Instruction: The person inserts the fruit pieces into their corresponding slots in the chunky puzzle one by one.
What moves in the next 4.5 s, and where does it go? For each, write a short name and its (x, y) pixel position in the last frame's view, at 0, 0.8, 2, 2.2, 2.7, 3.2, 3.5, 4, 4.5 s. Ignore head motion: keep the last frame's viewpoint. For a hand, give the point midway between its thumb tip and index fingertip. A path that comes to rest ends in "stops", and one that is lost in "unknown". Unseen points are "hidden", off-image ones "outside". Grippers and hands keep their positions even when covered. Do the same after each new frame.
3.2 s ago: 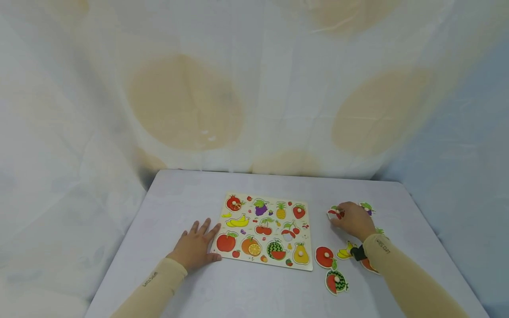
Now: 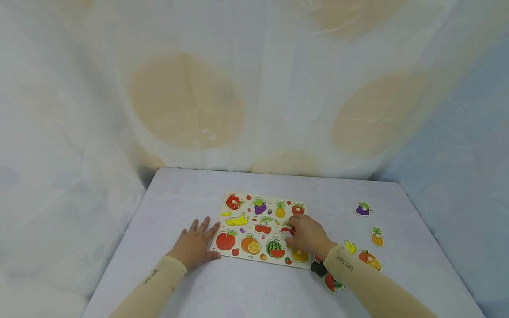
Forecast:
purple grape puzzle piece: (363, 209) (363, 209) (363, 209) (363, 209) (363, 208) (362, 208) (361, 207) (356, 207) (340, 203)
right hand: (287, 234) (290, 230) (353, 219) (356, 217) (362, 213) (361, 213) (361, 214) (355, 213) (339, 207)

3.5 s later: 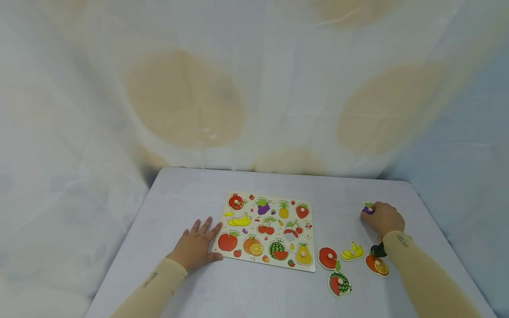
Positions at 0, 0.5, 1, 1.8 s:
purple grape puzzle piece: (368, 208) (363, 208) (346, 205) (308, 201)
right hand: (368, 216) (362, 214) (345, 208) (308, 204)

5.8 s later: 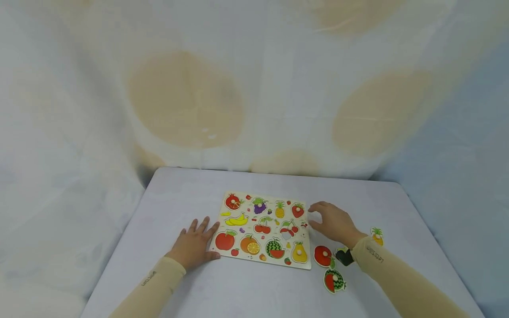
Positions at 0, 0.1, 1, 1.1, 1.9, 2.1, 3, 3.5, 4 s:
red apple puzzle piece: (323, 256) (323, 256) (323, 255) (323, 255) (323, 247) (322, 246) (323, 244) (323, 243) (323, 239)
right hand: (310, 217) (314, 223) (319, 258) (319, 258) (321, 250) (320, 249) (321, 246) (322, 246) (322, 241)

